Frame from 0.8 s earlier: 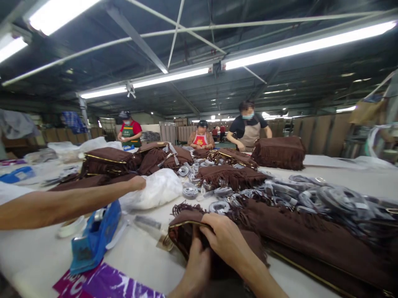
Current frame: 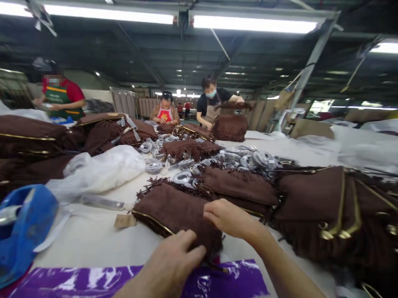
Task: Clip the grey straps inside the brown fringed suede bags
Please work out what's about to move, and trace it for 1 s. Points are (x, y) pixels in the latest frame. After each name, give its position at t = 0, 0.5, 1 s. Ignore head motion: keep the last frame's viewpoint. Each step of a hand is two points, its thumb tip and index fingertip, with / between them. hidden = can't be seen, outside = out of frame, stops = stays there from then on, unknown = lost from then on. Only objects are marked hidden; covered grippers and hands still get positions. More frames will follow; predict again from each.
brown fringed suede bag: (174, 214) (174, 209) (169, 203)
left hand: (191, 264)/(201, 262) (190, 235)/(196, 240) (199, 246)/(196, 224)
right hand: (207, 214)/(210, 227) (227, 253)/(214, 238) (203, 219)/(213, 234)

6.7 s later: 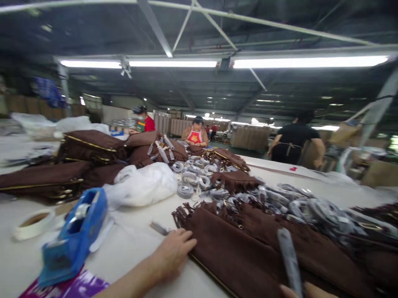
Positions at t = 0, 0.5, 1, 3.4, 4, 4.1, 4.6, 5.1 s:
brown fringed suede bag: (230, 252) (214, 229) (204, 229) (234, 252) (221, 250) (216, 247) (215, 243) (216, 243)
left hand: (182, 254)/(196, 242) (195, 256)/(198, 245) (164, 250)/(163, 264) (206, 230)/(203, 238) (225, 258)/(227, 267) (233, 277)/(239, 290) (245, 276)/(262, 285) (251, 270)/(257, 287)

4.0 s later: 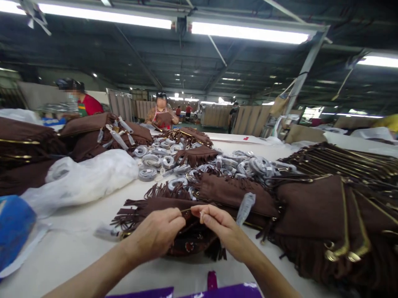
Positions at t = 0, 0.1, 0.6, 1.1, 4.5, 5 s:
brown fringed suede bag: (171, 222) (167, 221) (168, 217) (170, 217) hidden (167, 233)
coiled grey strap with gold clasp: hidden hidden hidden hidden (145, 193) (165, 248)
left hand: (177, 227)/(180, 233) (184, 240)/(190, 248) (196, 235)/(209, 236) (202, 228)/(207, 239) (154, 175)/(156, 185) (185, 221)/(186, 223)

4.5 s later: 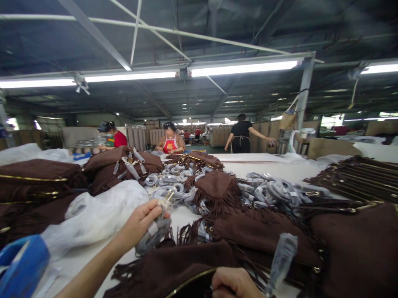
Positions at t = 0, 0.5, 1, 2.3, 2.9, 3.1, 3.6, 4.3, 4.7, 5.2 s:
brown fringed suede bag: hidden (177, 287) (179, 285) (176, 280) (179, 271) (182, 275) (178, 273) (179, 273) (179, 274) (176, 271)
coiled grey strap with gold clasp: (153, 232) outside outside outside outside outside outside outside outside outside
left hand: (162, 210)/(165, 221) (197, 272)/(198, 273) (202, 284)/(196, 295) outside (194, 272)/(190, 289) (196, 268)/(190, 285) (204, 279)/(202, 296) (215, 281)/outside (208, 266)/(204, 285) (218, 287)/outside

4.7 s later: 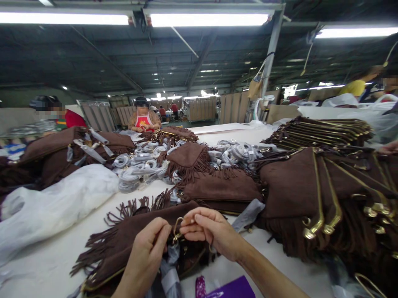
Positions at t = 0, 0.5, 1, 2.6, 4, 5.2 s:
brown fringed suede bag: (140, 242) (137, 240) (134, 245) (133, 255) (155, 243) (156, 240)
coiled grey strap with gold clasp: (170, 272) (168, 273) hidden outside (176, 248) hidden
left hand: (170, 227)/(168, 242) (178, 240)/(178, 249) (177, 248)/(176, 265) outside (155, 251)/(163, 228) (147, 265)/(160, 259)
right hand: (193, 219)/(187, 222) (184, 238)/(185, 235) (178, 244)/(179, 247) (157, 242)/(158, 241) (162, 231)/(156, 235) (206, 242)/(200, 247)

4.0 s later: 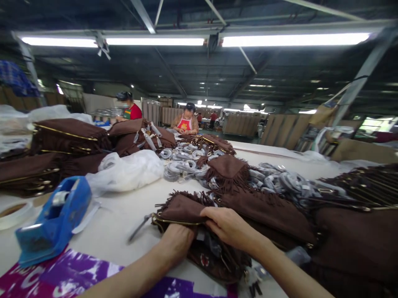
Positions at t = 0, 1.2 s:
left hand: (192, 235)/(201, 220) (190, 242)/(199, 243)
right hand: (208, 221)/(202, 221) (250, 249)/(243, 251)

